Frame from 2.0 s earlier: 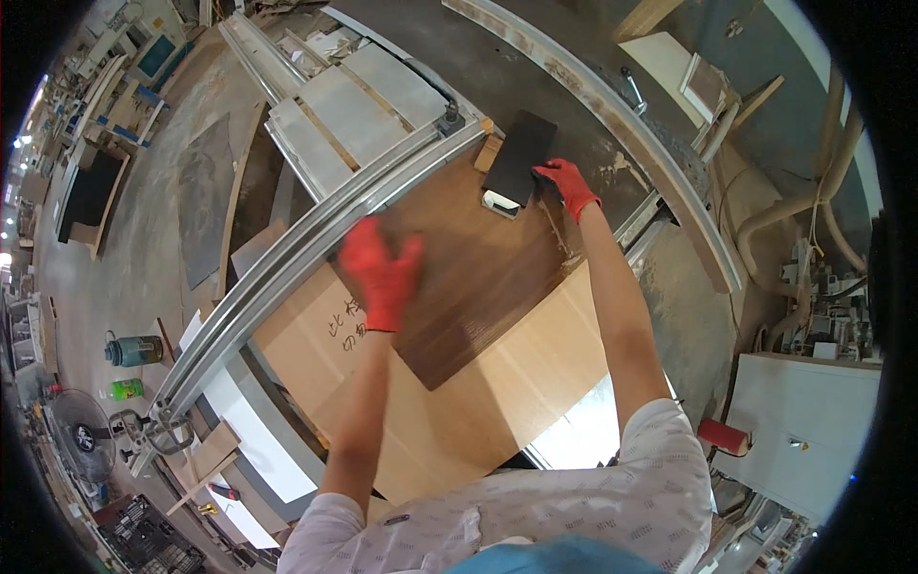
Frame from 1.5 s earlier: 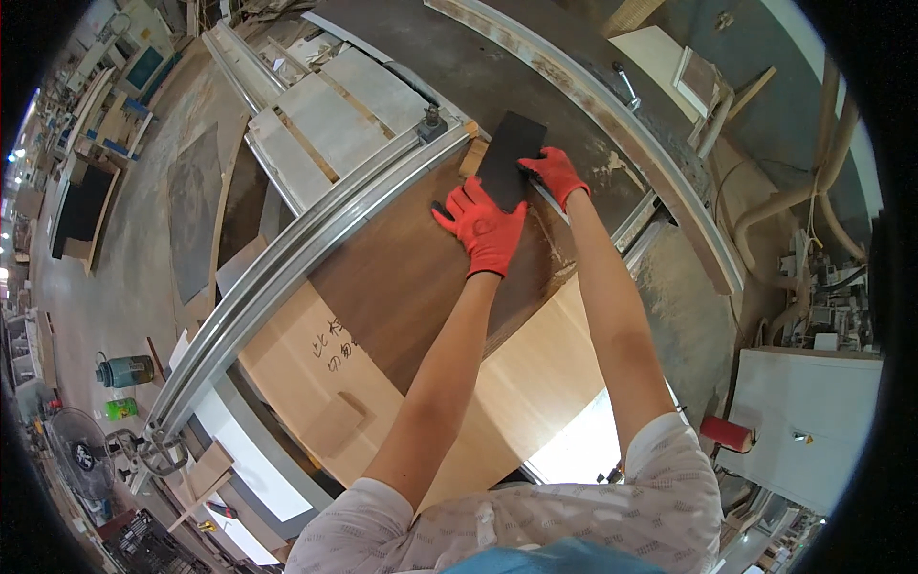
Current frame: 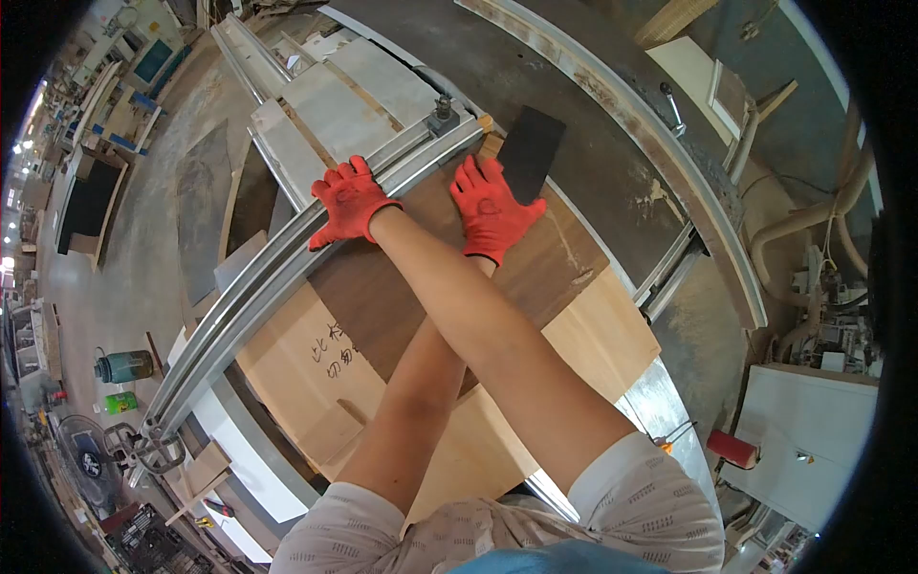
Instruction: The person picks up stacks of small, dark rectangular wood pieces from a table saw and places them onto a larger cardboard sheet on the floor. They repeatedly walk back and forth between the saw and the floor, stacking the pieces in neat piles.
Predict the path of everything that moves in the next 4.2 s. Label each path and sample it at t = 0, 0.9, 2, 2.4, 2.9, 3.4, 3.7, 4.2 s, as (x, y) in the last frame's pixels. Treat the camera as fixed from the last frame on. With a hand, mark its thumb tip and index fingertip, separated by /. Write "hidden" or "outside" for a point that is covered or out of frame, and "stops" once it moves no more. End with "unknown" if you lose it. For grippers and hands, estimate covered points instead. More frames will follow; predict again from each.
black rectangular wood piece: (526, 155) (513, 139) (505, 141) (504, 145) (507, 153) (523, 177) (500, 269) (340, 309)
sliding saw table with aluminium fence and wooden jig: (416, 294) (419, 267) (420, 256) (420, 260) (418, 262) (428, 323) stops
left hand: (539, 197)/(497, 164) (524, 178)/(485, 150) (517, 170)/(481, 146) (520, 171)/(482, 146) (529, 178)/(486, 146) (544, 207)/(506, 173) (508, 297)/(470, 260) (340, 341)/(317, 319)
right hand: (316, 248)/(322, 194) (318, 232)/(325, 185) (318, 225)/(324, 179) (317, 224)/(325, 178) (320, 228)/(327, 180) (541, 368)/(556, 345) (538, 399)/(552, 380) (538, 394)/(552, 378)

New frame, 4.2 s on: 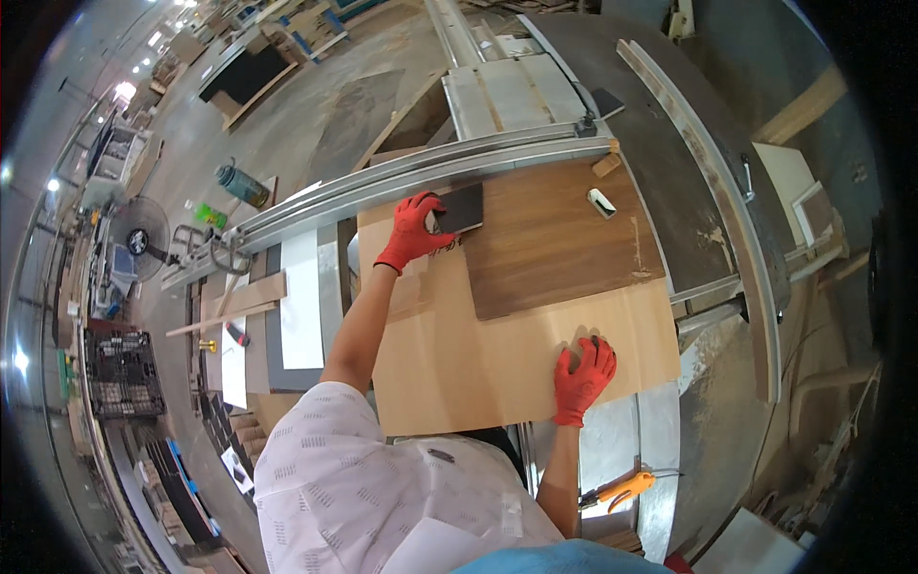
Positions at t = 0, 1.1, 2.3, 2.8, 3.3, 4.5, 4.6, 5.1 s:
black rectangular wood piece: (459, 210) (400, 206) (389, 213) stops
black rectangular wood piece: hidden outside (637, 267) (627, 178) (654, 175) (550, 235) (550, 235) (565, 226)
orange air blow gun: (627, 489) (627, 489) (627, 489) hidden hidden (624, 287) (647, 296) (577, 421)
left hand: (444, 235)/(438, 209) (413, 216)/(397, 195) (579, 290)/(585, 259) (613, 228)/(585, 174) (604, 229)/(585, 177) (581, 232)/(583, 200) (591, 233)/(592, 197) (515, 291)/(508, 254)
right hand: (568, 350)/(584, 341) (589, 554)/(601, 573) (642, 282)/(647, 271) (641, 185)/(647, 191) (669, 215)/(675, 216) (619, 299)/(630, 298) (634, 308)/(642, 310) (564, 440)/(558, 433)

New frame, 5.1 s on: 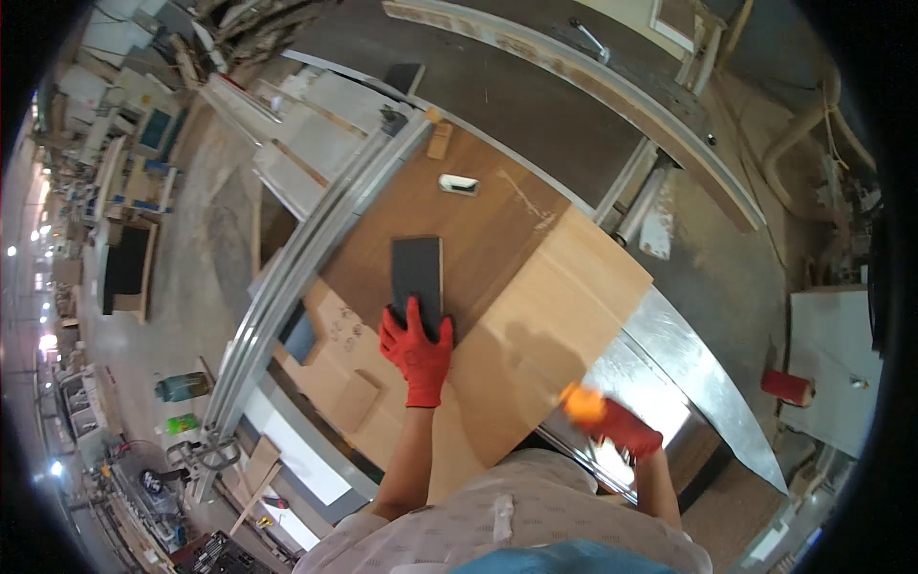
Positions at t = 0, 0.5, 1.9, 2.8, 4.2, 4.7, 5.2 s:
black rectangular wood piece: (417, 281) (438, 314) (445, 136) (444, 127) (437, 110) (411, 106) (400, 105)
orange air blow gun: (582, 405) (692, 404) hidden hidden hidden hidden hidden
sliding saw table with aluminium fence and wooden jig: (409, 294) (409, 294) (409, 294) (409, 294) (411, 267) (408, 258) (407, 253)
left hand: (446, 321)/(414, 297) (439, 316)/(406, 297) (492, 172)/(436, 155) (480, 176)/(427, 152) (487, 157)/(445, 135) (483, 149)/(436, 128) (479, 145)/(434, 126)
right hand: (586, 418)/(578, 411) (671, 397)/(702, 387) (499, 125)/(507, 133) (491, 125)/(499, 132) (314, 217)/(314, 195) (317, 212)/(318, 190) (318, 210)/(319, 189)

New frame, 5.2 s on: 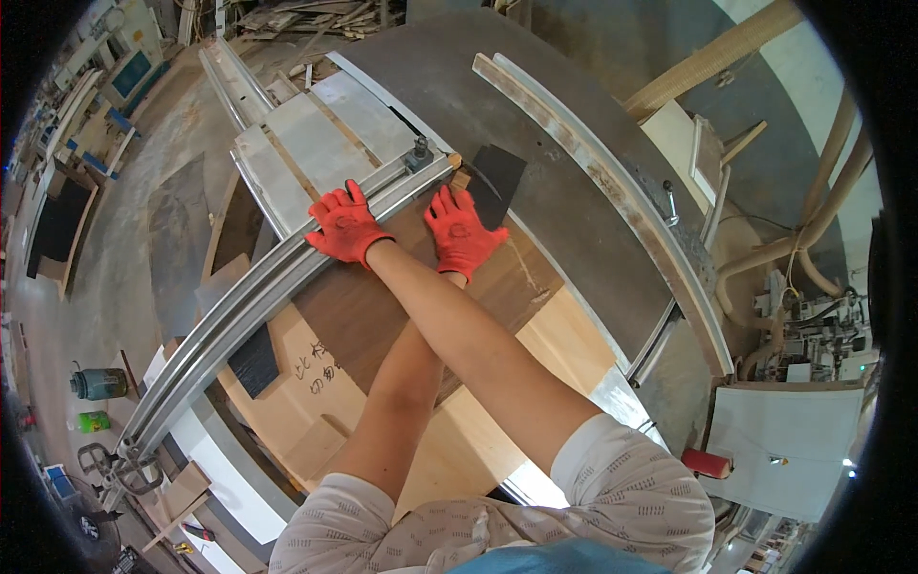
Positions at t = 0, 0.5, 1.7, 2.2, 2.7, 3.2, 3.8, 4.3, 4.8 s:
black rectangular wood piece: (492, 191) (493, 195) (482, 202) (468, 197) (474, 197) (469, 203) (470, 202) (483, 214) (497, 240)
small black wood offcut: (479, 155) hidden (541, 200) (652, 314) (652, 329) stops
small black wood offcut: hidden (508, 174) (554, 191) (651, 306) (653, 306) (665, 329) stops
sliding saw table with aluminium fence and wooden jig: (397, 316) (398, 310) (397, 321) (402, 326) (404, 329) (386, 323) (391, 325) (407, 338) (411, 391)
left hand: (502, 227)/(465, 192) (503, 223)/(467, 189) (493, 224)/(459, 190) (480, 221)/(451, 191) (480, 222)/(453, 190) (297, 229)/(276, 226) (306, 228)/(279, 226) (314, 236)/(287, 229) (490, 277)/(447, 234)
right hand: (309, 238)/(314, 212) (314, 234)/(317, 207) (568, 217)/(563, 176) (641, 332)/(665, 306) (633, 324)/(665, 286) (439, 281)/(457, 235) (440, 264)/(461, 217) (455, 279)/(474, 233) (536, 449)/(550, 432)

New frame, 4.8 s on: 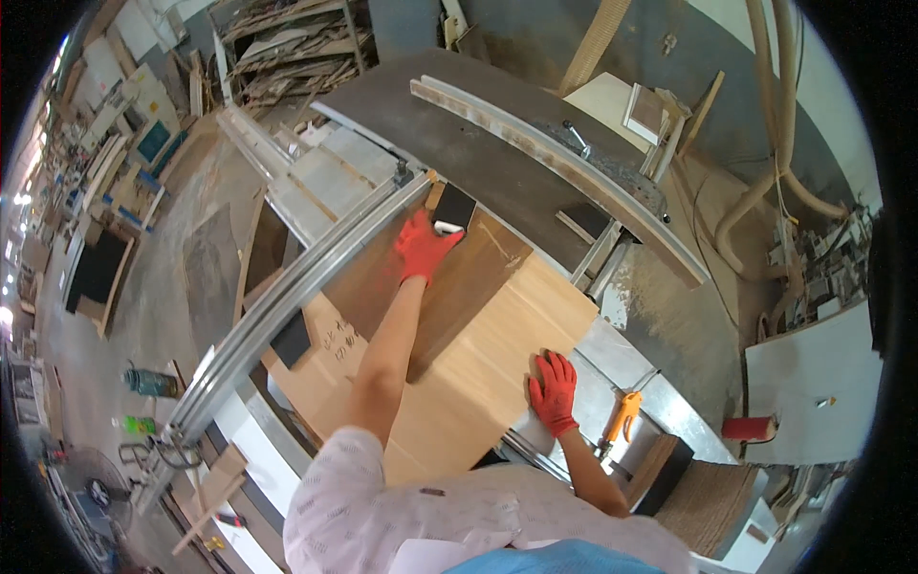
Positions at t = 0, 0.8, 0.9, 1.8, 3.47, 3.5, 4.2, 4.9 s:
black rectangular wood piece: (453, 207) (391, 397) (339, 400) (284, 325) hidden hidden (283, 329) (283, 329)
black rectangular wood piece: (663, 474) hidden hidden hidden (659, 479) (660, 472) (653, 418) (502, 210)
left hand: (454, 234)/(417, 211) (410, 410)/(377, 390) (362, 414)/(328, 400) (318, 323)/(296, 315) (422, 423)/(416, 405) (422, 422)/(416, 405) (464, 416)/(460, 389) (451, 261)/(425, 241)
right hand: (530, 378)/(537, 357) (536, 385)/(545, 365) (535, 385)/(544, 365) (548, 374)/(557, 356) (637, 488)/(658, 493) (633, 484)/(654, 489) (660, 453)/(636, 404) (513, 211)/(509, 211)

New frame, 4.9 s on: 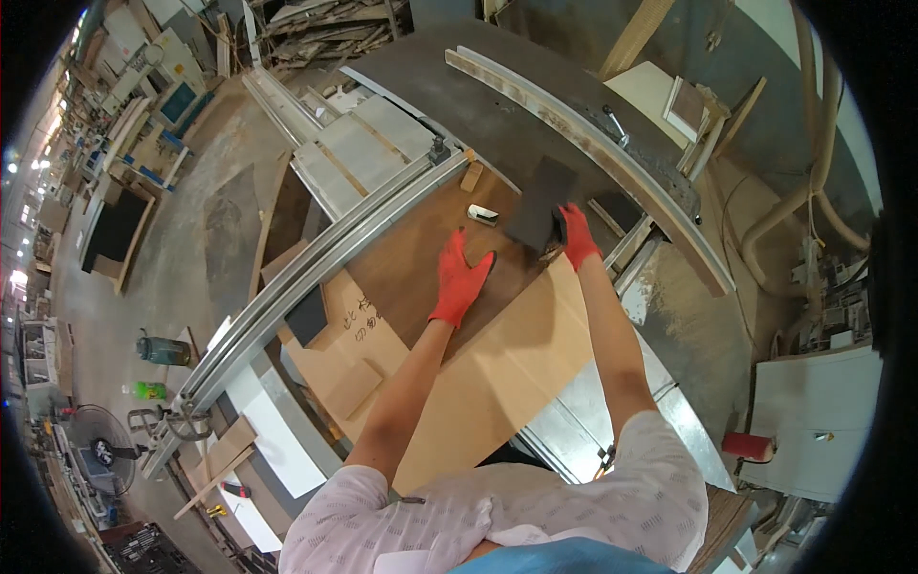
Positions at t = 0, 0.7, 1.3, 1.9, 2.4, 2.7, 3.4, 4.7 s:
black rectangular wood piece: (541, 204) (497, 177) (501, 173) (493, 173) (490, 169) (483, 167) (481, 164) (476, 174)
sliding saw table with aluminium fence and wooden jig: (430, 287) (430, 287) (430, 287) (422, 279) (420, 278) (416, 274) (417, 268) (422, 261)
left hand: (488, 256)/(461, 231) (506, 212)/(467, 187) (512, 196)/(476, 170) (502, 204)/(470, 180) (501, 201)/(471, 178) (495, 197)/(466, 174) (492, 190)/(462, 171) (490, 190)/(460, 168)
right hand: (553, 206)/(548, 205) (510, 184)/(521, 191) (510, 188)/(519, 189) (362, 226)/(361, 195) (365, 223)/(367, 193) (363, 221)/(367, 192) (366, 216)/(367, 189) (510, 161)/(484, 150)

